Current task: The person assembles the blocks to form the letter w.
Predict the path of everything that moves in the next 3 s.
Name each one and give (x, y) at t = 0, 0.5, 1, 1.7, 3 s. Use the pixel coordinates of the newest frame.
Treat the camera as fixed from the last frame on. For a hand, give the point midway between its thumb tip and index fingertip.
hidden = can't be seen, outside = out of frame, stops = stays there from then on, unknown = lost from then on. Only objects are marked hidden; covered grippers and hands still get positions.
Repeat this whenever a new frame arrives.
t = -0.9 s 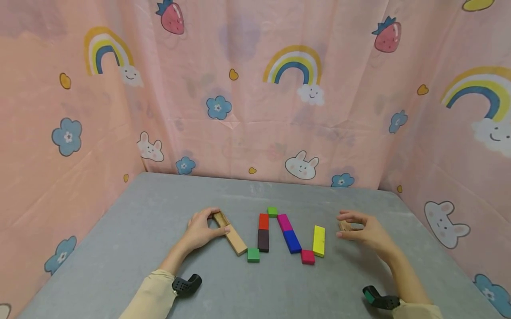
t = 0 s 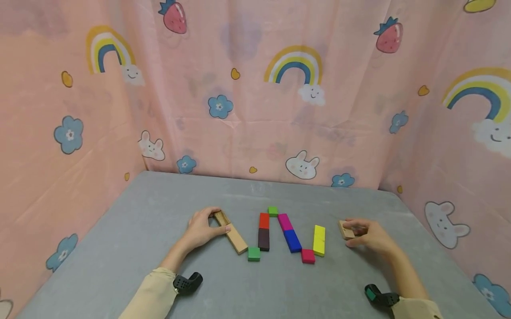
small natural wooden block: (347, 229) (346, 231) (337, 224) (321, 217) (321, 219)
right hand: (349, 233) (350, 235) (339, 223) (325, 216) (327, 220)

